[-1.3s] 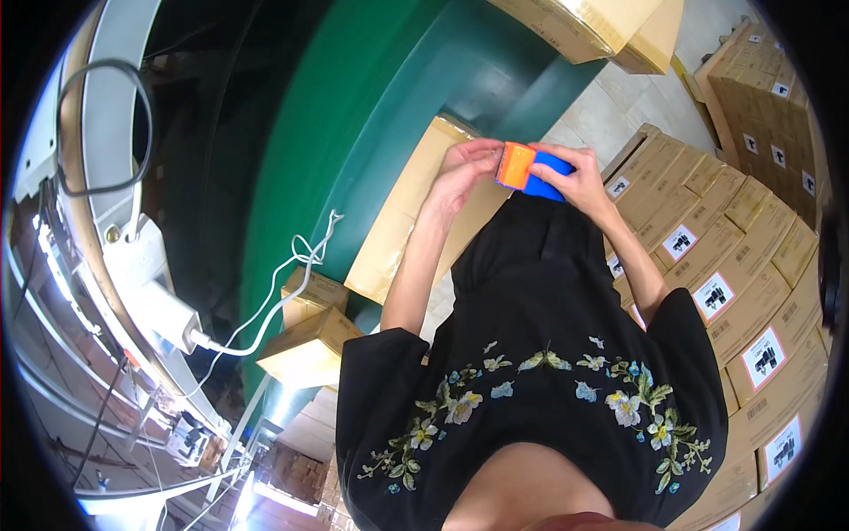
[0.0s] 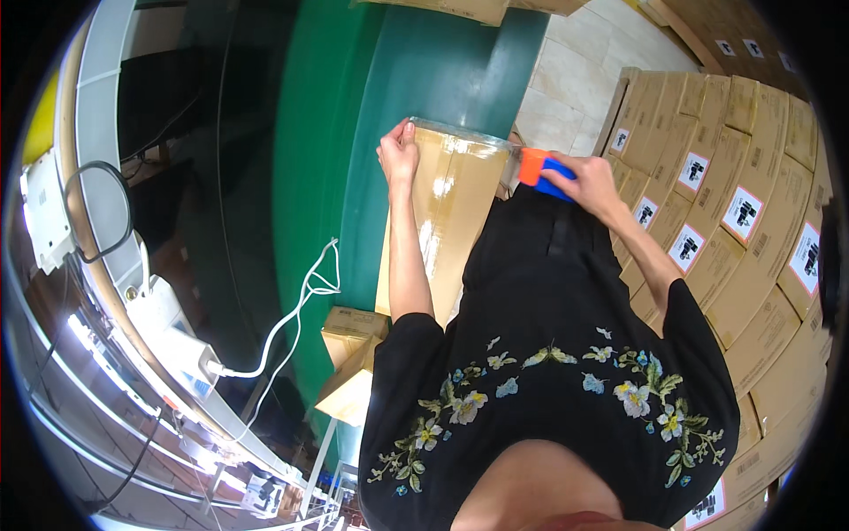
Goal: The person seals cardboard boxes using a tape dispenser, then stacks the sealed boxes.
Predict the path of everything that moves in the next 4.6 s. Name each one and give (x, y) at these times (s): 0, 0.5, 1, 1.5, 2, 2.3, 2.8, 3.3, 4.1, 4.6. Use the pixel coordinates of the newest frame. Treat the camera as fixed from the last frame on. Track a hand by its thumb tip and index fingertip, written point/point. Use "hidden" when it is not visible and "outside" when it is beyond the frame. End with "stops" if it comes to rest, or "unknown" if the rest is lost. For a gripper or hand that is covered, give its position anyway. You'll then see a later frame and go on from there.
blue and orange tape dispenser: (545, 173) (524, 167) (528, 166) (511, 178) (484, 251) (501, 252) (484, 233) (509, 228) (530, 108) (444, 59)
long taped cardboard box: (444, 219) (444, 219) (444, 219) (435, 160) (416, 178) (416, 178) (416, 178) (416, 178) (416, 178) (412, 162)
left hand: (412, 125)/(407, 122) (441, 123)/(420, 121) (409, 204)/(390, 193) (424, 258)/(434, 245) (454, 230)/(463, 226) (380, 218)/(383, 218) (374, 199)/(358, 194) (378, 214)/(381, 199) (470, 226)/(500, 216) (443, 222)/(444, 198)
right hand: (549, 172)/(555, 156) (514, 150)/(521, 148) (513, 152)/(521, 143) (511, 174)/(506, 159) (488, 257)/(483, 229) (502, 253)/(504, 231) (481, 236)/(487, 214) (509, 230)/(516, 210) (523, 83)/(521, 86) (430, 45)/(431, 44)

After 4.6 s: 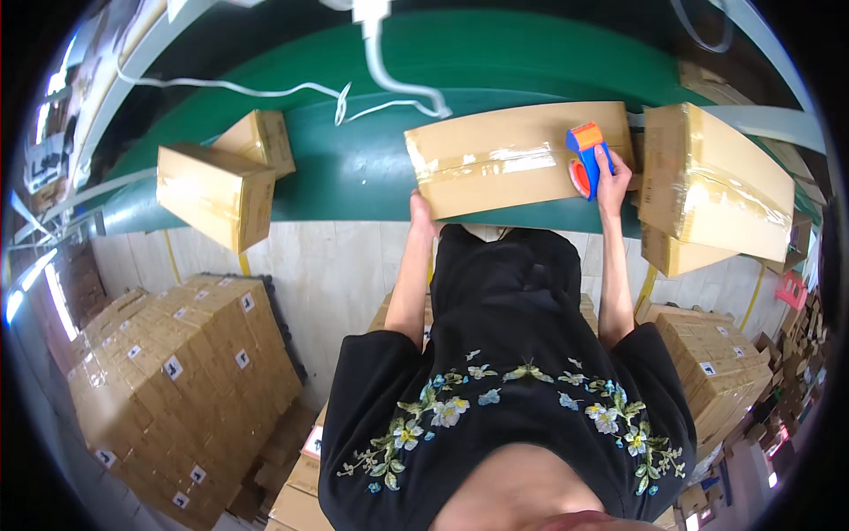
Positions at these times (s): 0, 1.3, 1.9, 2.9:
blue and orange tape dispenser: (586, 159) (554, 196) (402, 170) (533, 178)
long taped cardboard box: (515, 159) (374, 228) (214, 253) (213, 207)
left hand: (417, 186)/(437, 178) (348, 229)/(327, 230) (170, 209)/(156, 210) (161, 164)/(155, 165)
right hand: (599, 148)/(596, 147) (572, 163)/(561, 171) (433, 134)/(408, 132) (529, 169)/(541, 169)

